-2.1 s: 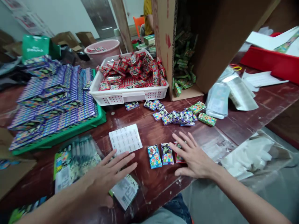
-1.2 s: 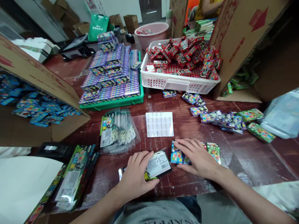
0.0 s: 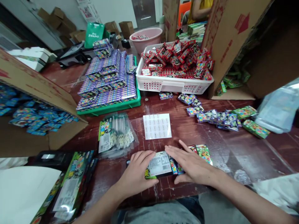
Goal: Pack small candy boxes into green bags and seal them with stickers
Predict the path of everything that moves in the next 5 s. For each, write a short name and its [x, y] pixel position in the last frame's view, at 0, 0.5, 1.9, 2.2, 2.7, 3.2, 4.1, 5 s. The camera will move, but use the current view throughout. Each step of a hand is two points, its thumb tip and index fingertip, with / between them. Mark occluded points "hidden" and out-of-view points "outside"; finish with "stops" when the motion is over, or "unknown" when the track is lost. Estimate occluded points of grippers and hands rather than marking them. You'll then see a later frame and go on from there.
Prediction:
green printed candy bag: [152, 166] [156, 160] [158, 160] [155, 157] [152, 175] [147, 168] [147, 164] [151, 162]
small blue candy box: [173, 166] [176, 157] hidden hidden hidden hidden hidden hidden
small purple candy box: [181, 166] [185, 157] hidden hidden hidden hidden hidden hidden
small green candy box: [204, 154] hidden [182, 158] [172, 149] hidden hidden hidden hidden
left hand: [153, 181]/[157, 155] [157, 174]/[159, 151] [159, 174]/[164, 150] [156, 168]/[156, 144] [145, 157]/[143, 144] [137, 146]/[139, 141] [144, 144]/[147, 147] [148, 144]/[148, 145]
right hand: [177, 185]/[167, 150] [180, 172]/[171, 148] [193, 172]/[182, 145] [179, 170]/[172, 139] [161, 149]/[157, 147] [155, 147]/[153, 144] [153, 142]/[155, 146] [156, 122]/[157, 124]

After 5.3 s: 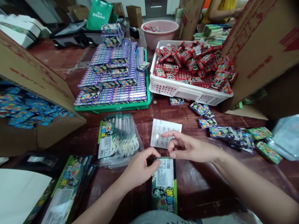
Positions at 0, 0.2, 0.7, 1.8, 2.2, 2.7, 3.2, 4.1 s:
green printed candy bag: [164, 185] [165, 188] [164, 191] [165, 223] outside outside outside [102, 191]
left hand: [159, 162]/[161, 160] [160, 164]/[161, 161] [161, 167]/[160, 163] [158, 199]/[155, 175] [152, 187]/[152, 180] [161, 184]/[160, 184] [167, 191]/[166, 188] [105, 204]/[94, 177]
right hand: [172, 159]/[163, 139] [164, 159]/[157, 143] [168, 162]/[159, 148] [179, 185]/[190, 158] [177, 188]/[194, 156] [177, 182]/[187, 146] [191, 188]/[187, 169] [105, 171]/[109, 162]

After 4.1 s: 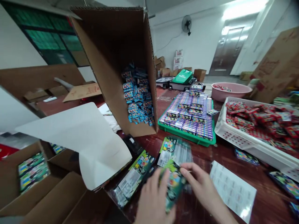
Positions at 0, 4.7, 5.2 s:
right hand: [184, 170]/[180, 167] outside outside

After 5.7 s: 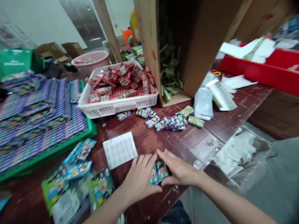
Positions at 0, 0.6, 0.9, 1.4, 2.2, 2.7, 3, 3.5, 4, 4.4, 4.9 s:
green printed candy bag: [103, 192] [103, 192] [103, 192] [103, 192] [103, 192] [108, 210] [105, 208] [116, 201] [114, 210] [117, 203] [125, 201]
small blue candy box: [155, 174] [153, 171] [152, 170] [151, 168] [151, 168] [151, 168] [149, 180] [149, 175] [149, 174] [146, 187] [151, 185]
small purple candy box: [162, 170] [166, 165] [166, 165] [166, 165] [166, 165] [166, 165] [165, 169] [168, 165] [169, 165] [166, 177] [167, 176]
small red candy box: hidden hidden [145, 84] [170, 129] [189, 157] [171, 168] hidden hidden hidden hidden [165, 178]
small green candy box: [196, 122] [196, 122] [198, 127] [193, 150] [197, 154] [186, 157] [179, 158] [180, 158] [181, 158] [178, 165] hidden
left hand: [162, 184]/[160, 154] [136, 103]/[135, 93] [147, 87]/[143, 79] [166, 122]/[166, 116] [191, 170]/[193, 141] outside/[123, 205] outside/[131, 206] [130, 212]/[128, 179] outside/[128, 184] [135, 211]/[134, 179] [142, 209]/[139, 176]
right hand: [165, 188]/[158, 151] [187, 113]/[180, 105] [189, 126]/[191, 117] [195, 162]/[192, 136] [197, 169]/[194, 141] [172, 188]/[161, 158] [157, 192]/[145, 172] [158, 184]/[147, 166] [158, 181]/[146, 165] [156, 195]/[143, 181] [165, 195]/[153, 171]

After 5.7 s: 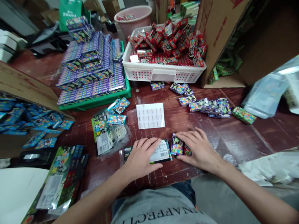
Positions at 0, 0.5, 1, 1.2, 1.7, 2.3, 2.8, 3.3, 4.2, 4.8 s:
green printed candy bag: [149, 153] [147, 150] [145, 152] [147, 153] [145, 154] [146, 156] [147, 152] [148, 155] [149, 144] [138, 161]
small blue candy box: [168, 150] [169, 147] [167, 145] [167, 149] [162, 153] hidden hidden hidden hidden hidden
small purple candy box: [177, 145] [173, 147] [176, 145] [178, 148] [177, 142] [170, 156] hidden hidden hidden hidden
small red candy box: [188, 149] hidden hidden hidden [188, 146] [189, 148] [190, 149] [178, 157] hidden hidden
small green candy box: hidden [202, 142] [202, 142] [202, 142] [202, 142] [202, 142] [196, 149] [189, 156] [159, 132] hidden
left hand: [160, 164]/[161, 139] [152, 162]/[159, 140] [157, 160]/[163, 145] [157, 163]/[165, 148] [155, 166]/[157, 141] [154, 169]/[160, 145] [157, 163]/[162, 140] [157, 169]/[160, 143] [158, 149]/[145, 128] [133, 145]/[133, 137]
right hand: [179, 155]/[175, 136] [178, 156]/[173, 135] [176, 160]/[173, 134] [182, 158]/[176, 138] [178, 155]/[179, 135] [174, 172]/[167, 145] [185, 171]/[181, 137] [185, 167]/[174, 145] [167, 149]/[164, 126] [149, 141]/[150, 134]

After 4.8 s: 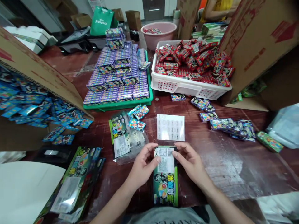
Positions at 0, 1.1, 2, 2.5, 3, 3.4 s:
green printed candy bag: [165, 176] [160, 171] [158, 157] [158, 157] [160, 168] [160, 175]
left hand: [159, 156]/[158, 147] [155, 150]/[154, 152] [159, 111]/[160, 117] [159, 109]/[162, 114] [154, 150]/[158, 150] [158, 154]/[161, 154]
right hand: [175, 155]/[176, 147] [167, 148]/[165, 149] [164, 112]/[164, 113] [163, 110]/[161, 98] [167, 144]/[161, 130] [164, 153]/[157, 134]

